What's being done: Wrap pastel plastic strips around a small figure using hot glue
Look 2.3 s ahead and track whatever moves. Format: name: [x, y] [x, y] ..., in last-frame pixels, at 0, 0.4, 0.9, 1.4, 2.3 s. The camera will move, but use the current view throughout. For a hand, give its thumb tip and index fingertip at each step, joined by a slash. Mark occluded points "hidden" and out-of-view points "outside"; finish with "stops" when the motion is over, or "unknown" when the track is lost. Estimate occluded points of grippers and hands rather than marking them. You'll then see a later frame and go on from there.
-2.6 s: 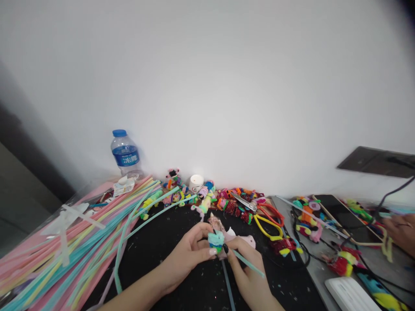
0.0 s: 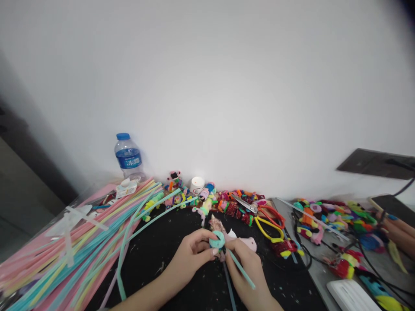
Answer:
left hand: [219, 253]/[218, 243] [219, 253]/[218, 245] [218, 251]/[218, 242] [218, 252]/[218, 243] [216, 244]/[216, 236]
right hand: [228, 250]/[223, 256] [228, 252]/[227, 264] stops

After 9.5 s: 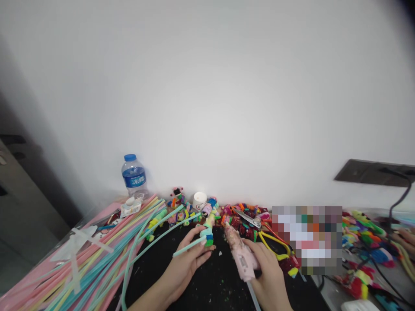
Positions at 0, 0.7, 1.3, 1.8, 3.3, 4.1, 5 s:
pink hot glue gun: [241, 255] [243, 263] [242, 267] [241, 267] [242, 263] [241, 266] [237, 254]
left hand: [204, 239]/[205, 228] [208, 242]/[208, 230] [211, 245]/[211, 234] [211, 245]/[212, 235] [210, 243]/[211, 234] [212, 245]/[212, 236] [204, 239]/[204, 228]
right hand: [250, 265]/[243, 243] [241, 265]/[237, 260] [238, 270]/[235, 270] [237, 270]/[235, 268] [241, 269]/[239, 269] [240, 273]/[238, 273] [249, 268]/[239, 248]

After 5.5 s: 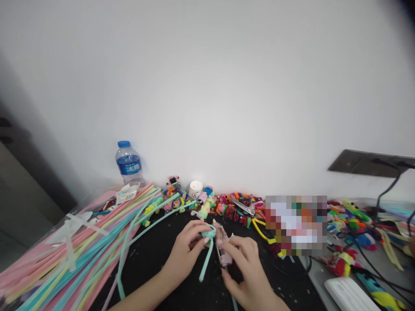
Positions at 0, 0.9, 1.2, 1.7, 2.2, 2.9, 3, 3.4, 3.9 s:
small figure wrapped with a mint-green strip: [208, 234] [212, 242] [214, 244] [215, 243] [214, 244] [216, 246] stops
left hand: [207, 238]/[213, 232] [212, 241]/[214, 234] [212, 242]/[215, 234] [216, 252]/[217, 235] [217, 253]/[217, 236] [216, 252]/[220, 238] [216, 253]/[219, 237] [216, 252]/[220, 236] [217, 257]/[220, 236]
right hand: [230, 264]/[219, 244] [234, 251]/[227, 252] [234, 252]/[226, 253] [233, 253]/[226, 254] [233, 254]/[226, 254] [234, 256]/[226, 257] [233, 256]/[225, 259] [232, 257]/[221, 255] [233, 254]/[225, 256]

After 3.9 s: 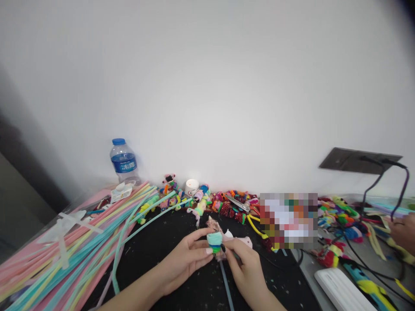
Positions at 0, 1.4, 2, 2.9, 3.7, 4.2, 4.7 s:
small figure wrapped with a mint-green strip: [215, 242] [214, 243] [212, 244] [211, 243] [200, 223] [199, 222] [196, 220]
left hand: [212, 251]/[216, 231] [215, 252]/[216, 235] [215, 249]/[215, 237] [213, 252]/[214, 240] [203, 229]/[202, 220] [200, 226]/[199, 216] [196, 223]/[196, 213]
right hand: [228, 248]/[220, 250] [226, 250]/[219, 253] [225, 252]/[218, 256] [224, 256]/[220, 264] [237, 250]/[225, 235] [235, 254]/[223, 229] [239, 252]/[226, 229]

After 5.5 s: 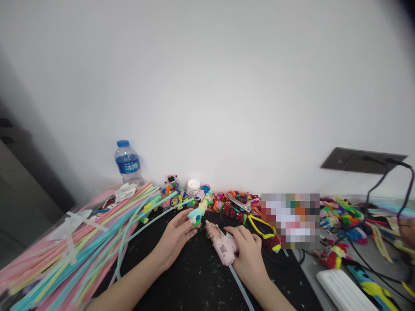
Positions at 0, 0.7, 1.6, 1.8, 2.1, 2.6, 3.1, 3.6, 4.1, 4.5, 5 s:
small figure wrapped with a mint-green strip: [195, 218] [196, 219] [202, 222] [203, 220] [204, 220] [203, 222] [203, 223] [202, 223] [202, 223] [202, 223] [199, 220]
pink hot glue gun: [222, 244] [225, 242] [233, 240] [235, 240] [236, 240] [234, 243] [232, 244] [233, 243] [234, 242] [234, 239] [221, 243]
left hand: [194, 220]/[194, 210] [194, 221]/[194, 211] [201, 223]/[202, 213] [201, 224]/[201, 214] [202, 225]/[202, 213] [202, 227]/[202, 216] [202, 228]/[202, 218] [202, 228]/[202, 217] stops
right hand: [236, 249]/[225, 231] [235, 247]/[227, 230] [236, 243]/[232, 232] [235, 243]/[231, 233] [234, 241]/[230, 235] [230, 248]/[228, 249] [228, 249]/[228, 253] [228, 248]/[231, 255] [229, 246]/[232, 254] [231, 244]/[229, 245] [239, 255]/[227, 230]

